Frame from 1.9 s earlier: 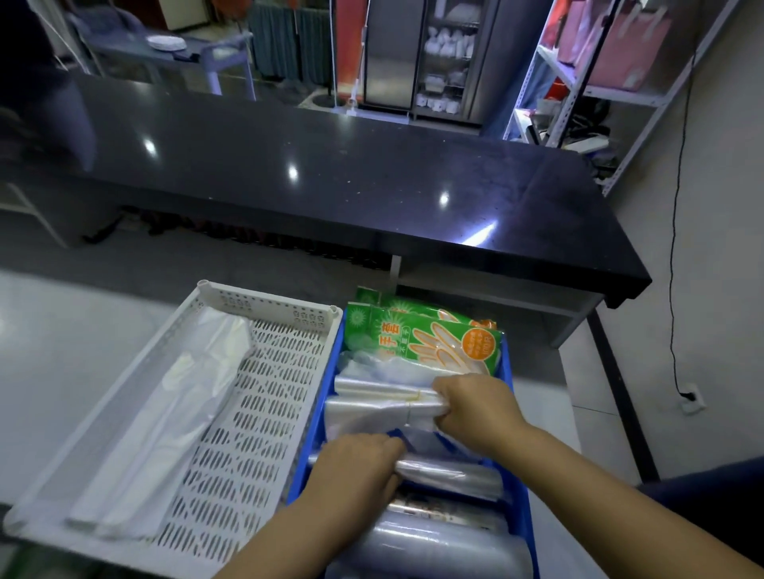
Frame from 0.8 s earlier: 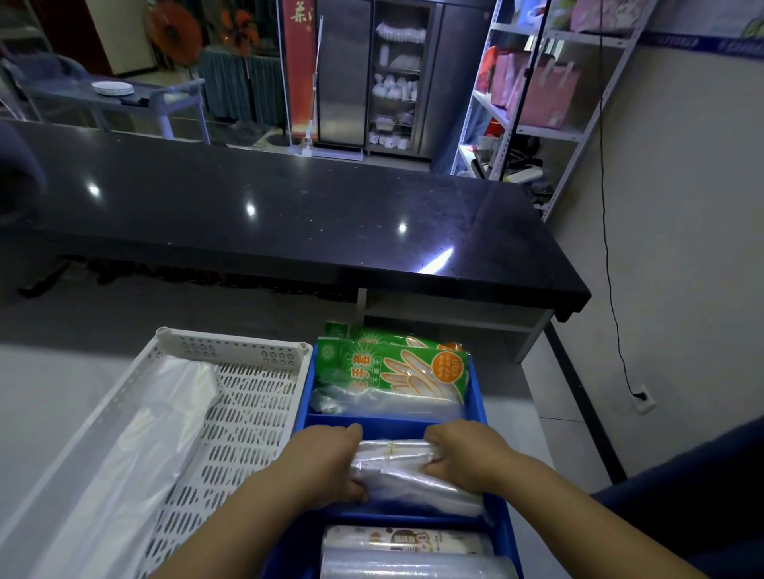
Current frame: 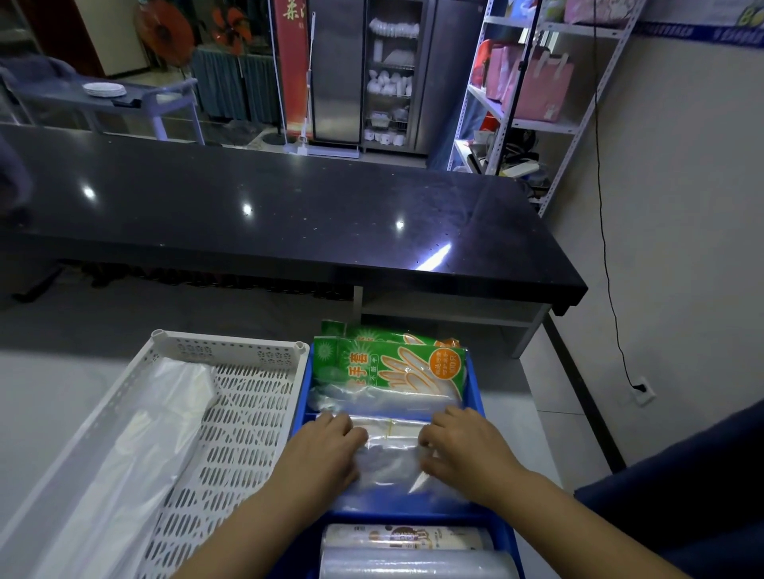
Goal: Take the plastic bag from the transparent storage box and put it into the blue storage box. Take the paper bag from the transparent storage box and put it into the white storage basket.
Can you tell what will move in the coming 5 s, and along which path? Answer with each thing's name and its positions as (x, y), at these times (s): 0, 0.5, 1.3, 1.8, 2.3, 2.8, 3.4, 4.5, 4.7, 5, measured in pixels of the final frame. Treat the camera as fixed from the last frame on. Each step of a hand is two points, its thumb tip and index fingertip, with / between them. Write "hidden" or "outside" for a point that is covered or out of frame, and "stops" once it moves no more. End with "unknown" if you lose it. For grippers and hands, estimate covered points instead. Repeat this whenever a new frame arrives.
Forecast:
bundle of clear plastic bags: (389, 454) (388, 458) (379, 461) (360, 488) stops
left hand: (343, 511)/(353, 475) (357, 467)/(361, 416) (310, 516)/(324, 478) outside outside unknown
right hand: (415, 449)/(415, 438) (415, 465)/(410, 430) (415, 465)/(426, 446) (228, 516)/(244, 493) outside outside outside outside outside outside

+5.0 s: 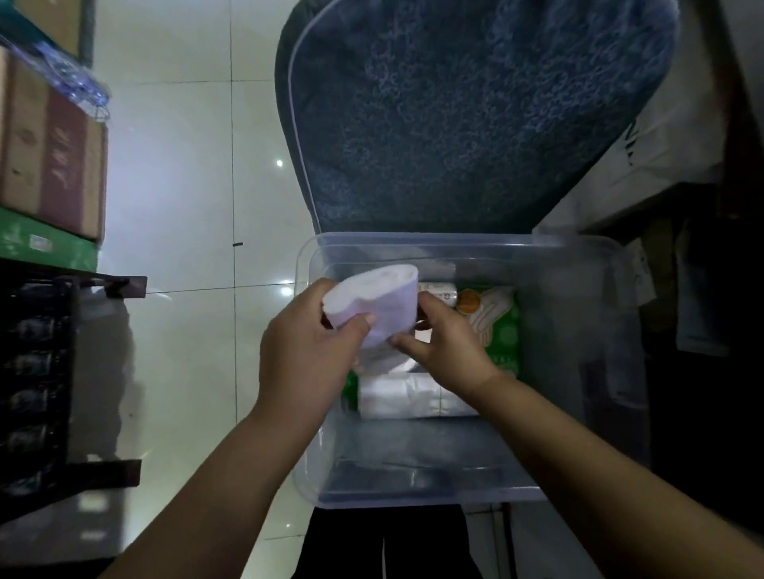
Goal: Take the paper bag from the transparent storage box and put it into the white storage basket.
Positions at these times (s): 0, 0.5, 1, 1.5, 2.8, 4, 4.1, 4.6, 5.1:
banded bundle of white bags: (376, 313) (335, 311) (361, 313) outside hidden hidden hidden hidden outside
banded bundle of white bags: (424, 395) (435, 396) (476, 383) outside hidden hidden hidden hidden hidden
left hand: (369, 310)/(355, 293) (327, 313)/(315, 301) (351, 318)/(340, 307) unknown
right hand: (388, 338)/(394, 308) (432, 390)/(425, 368) (492, 399)/(489, 384) outside unknown

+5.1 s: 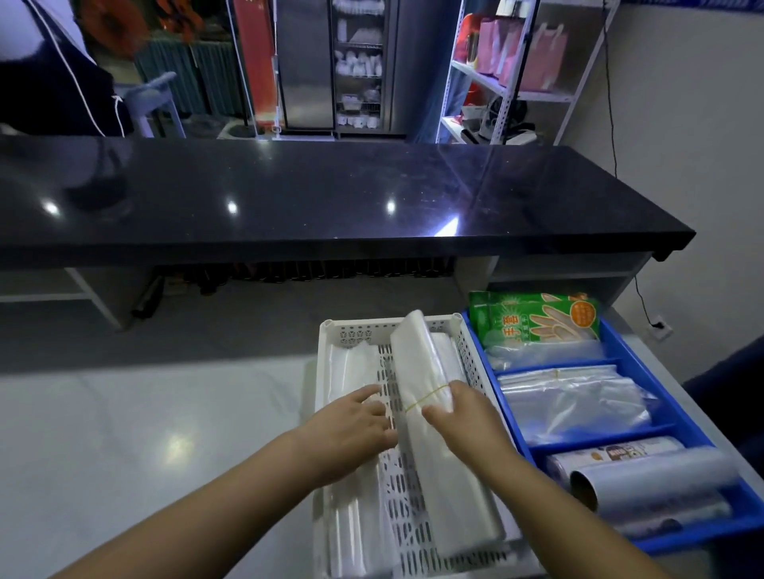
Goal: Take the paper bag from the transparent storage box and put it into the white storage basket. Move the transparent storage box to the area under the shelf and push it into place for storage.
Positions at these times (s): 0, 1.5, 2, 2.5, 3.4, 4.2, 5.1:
banded bundle of white bags: (439, 430) (423, 438) (418, 445) (419, 430) stops
loose stack of white bags: (356, 460) (362, 404) stops
left hand: (373, 444)/(388, 446) (420, 413)/(452, 384) (415, 450)/(420, 422) (446, 474)/(446, 448) outside outside outside
right hand: (424, 403)/(432, 404) (497, 401)/(489, 393) (445, 426)/(442, 419) (498, 453)/(493, 451) outside outside outside

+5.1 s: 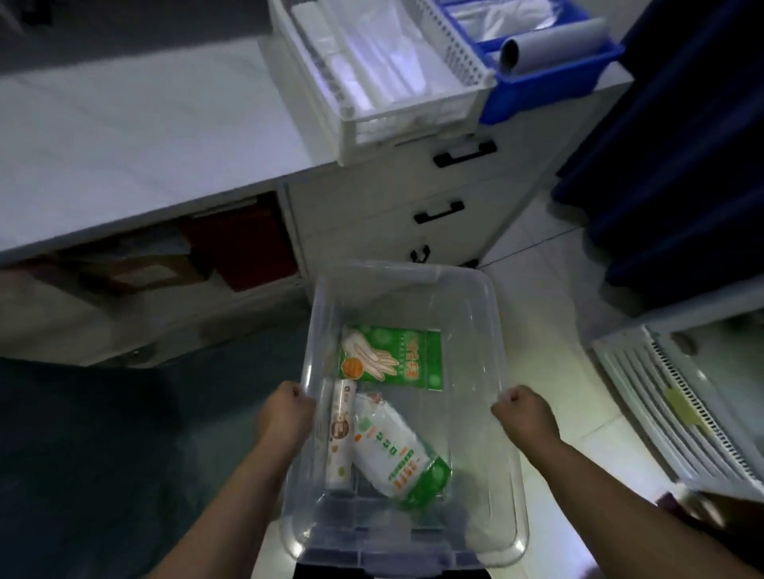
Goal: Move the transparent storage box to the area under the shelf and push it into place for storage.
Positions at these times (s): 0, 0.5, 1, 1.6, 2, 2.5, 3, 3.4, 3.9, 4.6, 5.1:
transparent storage box: (406, 412) (692, 371) outside outside (732, 2) outside outside outside outside outside outside
left hand: (305, 396)/(307, 400) (559, 328)/(558, 335) (659, 197)/(653, 202) (680, 56)/(669, 58) (642, 21)/(653, 16) outside outside outside outside outside outside
right hand: (495, 407)/(499, 408) (742, 375)/(753, 379) outside outside (746, 30)/(758, 23) outside outside outside outside outside outside

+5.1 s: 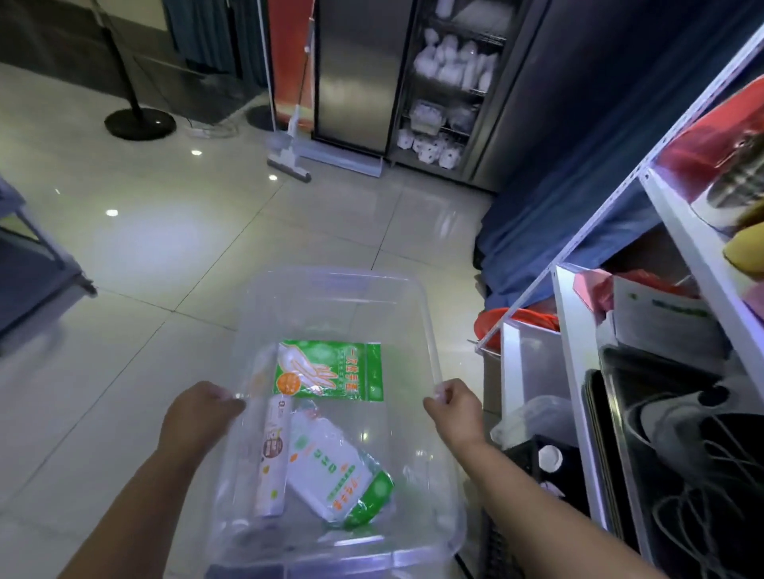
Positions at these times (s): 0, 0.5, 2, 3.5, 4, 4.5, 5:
transparent storage box: (334, 420) (379, 293) (436, 338) (446, 320) stops
transparent box lid: (535, 420) (535, 420) (535, 420) (529, 392) (479, 340) (450, 335) (440, 349)
left hand: (243, 406)/(231, 415) (325, 267)/(319, 266) (399, 334)/(394, 336) (470, 335)/(474, 338) (472, 321)/(470, 316) (425, 317)/(422, 313) (405, 334)/(401, 332)
right hand: (430, 403)/(434, 399) (445, 327)/(451, 324) (470, 366)/(472, 366) (531, 376)/(522, 376) (437, 330)/(442, 337) (397, 347)/(412, 345) (380, 365)/(394, 363)

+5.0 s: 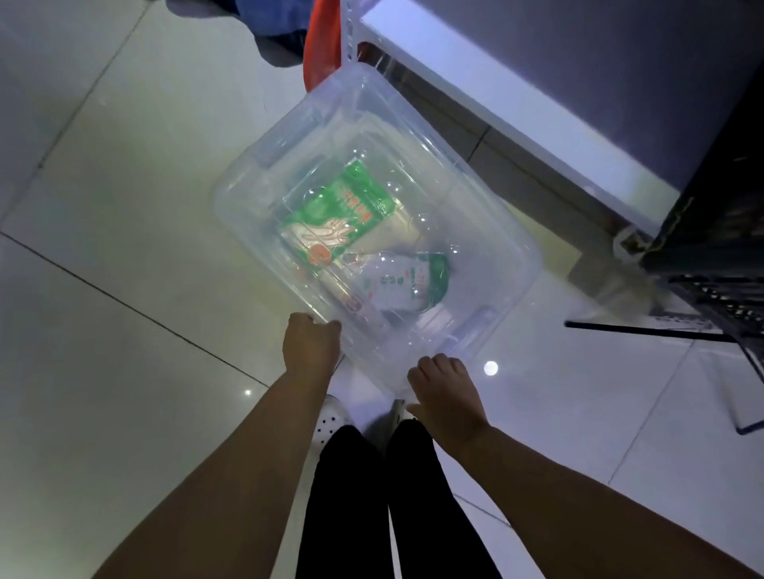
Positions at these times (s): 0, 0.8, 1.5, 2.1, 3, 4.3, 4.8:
transparent storage box: (376, 239) (376, 239) (424, 237) (443, 232) (410, 240) outside hidden
transparent box lid: (376, 224) (393, 228) (409, 252) (415, 245) (392, 251) (523, 223) (535, 150)
left hand: (335, 322)/(321, 324) (392, 340)/(393, 346) (315, 165)/(267, 148) (307, 168)/(301, 168) (353, 318)/(347, 331) (415, 31)/(378, 47) outside
right hand: (412, 423)/(418, 391) (498, 321)/(509, 326) (506, 307)/(521, 316) (516, 308)/(528, 310) (494, 197)/(506, 186) (762, 284)/(749, 325) outside

